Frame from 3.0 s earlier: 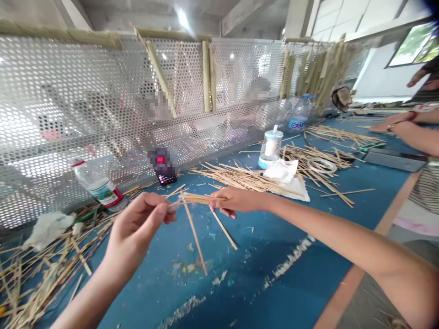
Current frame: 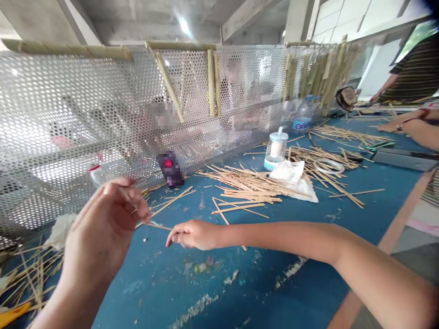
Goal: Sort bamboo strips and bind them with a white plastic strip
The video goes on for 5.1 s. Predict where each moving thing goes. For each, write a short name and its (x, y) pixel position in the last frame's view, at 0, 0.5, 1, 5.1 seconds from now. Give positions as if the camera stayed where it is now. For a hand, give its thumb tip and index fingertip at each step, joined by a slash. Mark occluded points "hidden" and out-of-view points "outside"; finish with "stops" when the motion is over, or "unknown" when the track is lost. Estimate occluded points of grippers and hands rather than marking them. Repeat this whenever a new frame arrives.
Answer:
roll of white tape: (329, 166) (329, 166) (329, 166) (246, 184)
right hand: (172, 240)/(167, 247) (240, 185)/(236, 185) (241, 190)/(234, 177) (248, 184)/(249, 185)

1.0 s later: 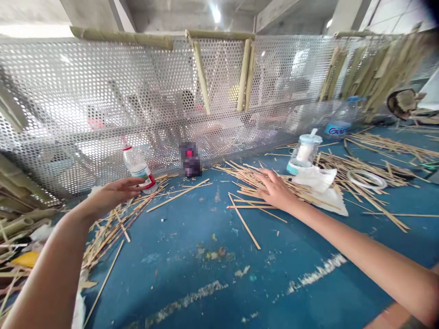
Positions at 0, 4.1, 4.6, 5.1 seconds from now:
roll of white tape: (366, 180) (272, 181) (239, 218) (243, 216)
right hand: (260, 188)/(254, 174) (274, 181)/(273, 183) (243, 226)/(243, 227) (247, 222)/(246, 224)

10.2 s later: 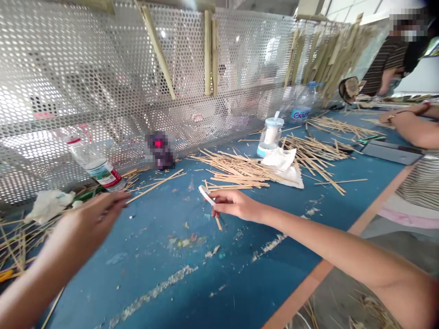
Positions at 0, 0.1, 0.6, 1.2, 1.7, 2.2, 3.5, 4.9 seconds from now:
roll of white tape: (207, 196) (208, 194) (213, 185) (215, 183) (226, 188) (234, 174) (239, 168) (244, 172)
long white tape strip: hidden hidden hidden hidden (205, 177) (189, 159) (195, 189) (186, 201)
left hand: (149, 201)/(151, 196) (177, 202)/(180, 196) (212, 196)/(211, 193) (212, 198)/(212, 190) (195, 177)/(191, 177) (155, 157)/(150, 155) (160, 212)/(159, 210) unknown
right hand: (214, 208)/(204, 202) (212, 205)/(203, 198) (214, 203)/(204, 187) (214, 200)/(204, 186) (223, 178)/(224, 180) (239, 163)/(240, 173) (240, 159)/(245, 167) (237, 167)/(238, 175)

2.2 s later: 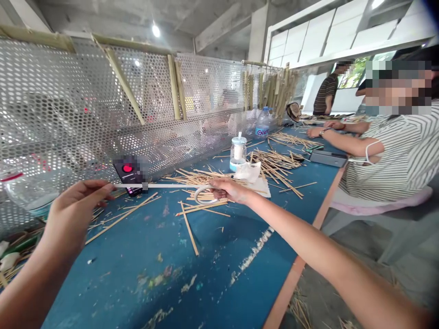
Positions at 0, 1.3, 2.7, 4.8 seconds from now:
roll of white tape: (206, 195) (213, 186) (216, 191) (240, 181)
long white tape strip: (159, 186) (167, 216) (158, 232) hidden
left hand: (119, 188)/(114, 186) (123, 252)/(122, 249) unknown
right hand: (209, 183)/(212, 192) (210, 180)/(217, 186) (209, 187)/(211, 194) (157, 231)/(148, 218)

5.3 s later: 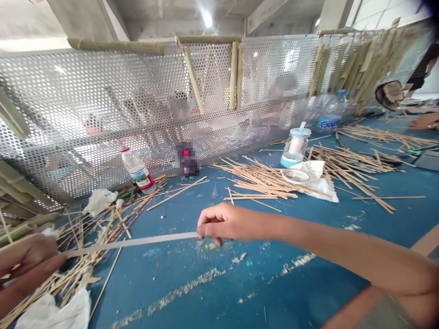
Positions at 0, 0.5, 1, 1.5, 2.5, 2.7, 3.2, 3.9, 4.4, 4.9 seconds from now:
long white tape strip: (134, 242) (174, 213) (187, 208) (189, 209) (166, 219) (165, 218) (203, 203) (204, 202) (199, 204) (199, 204)
single bamboo strip: (231, 198) (231, 198) (231, 198) (224, 213) (222, 212) stops
right hand: (196, 232)/(201, 238) (211, 197)/(215, 200) (214, 195)/(223, 199) (217, 194)/(228, 197) (234, 192)/(228, 195) stops

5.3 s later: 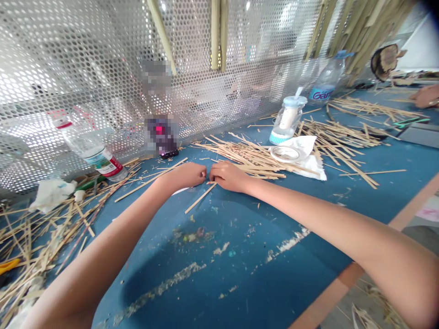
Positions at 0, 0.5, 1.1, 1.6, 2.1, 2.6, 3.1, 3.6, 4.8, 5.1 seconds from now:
long white tape strip: (176, 192) (170, 195) (173, 194) (169, 196) (171, 195) (170, 195) (171, 195) (171, 194) (129, 213) (130, 212)

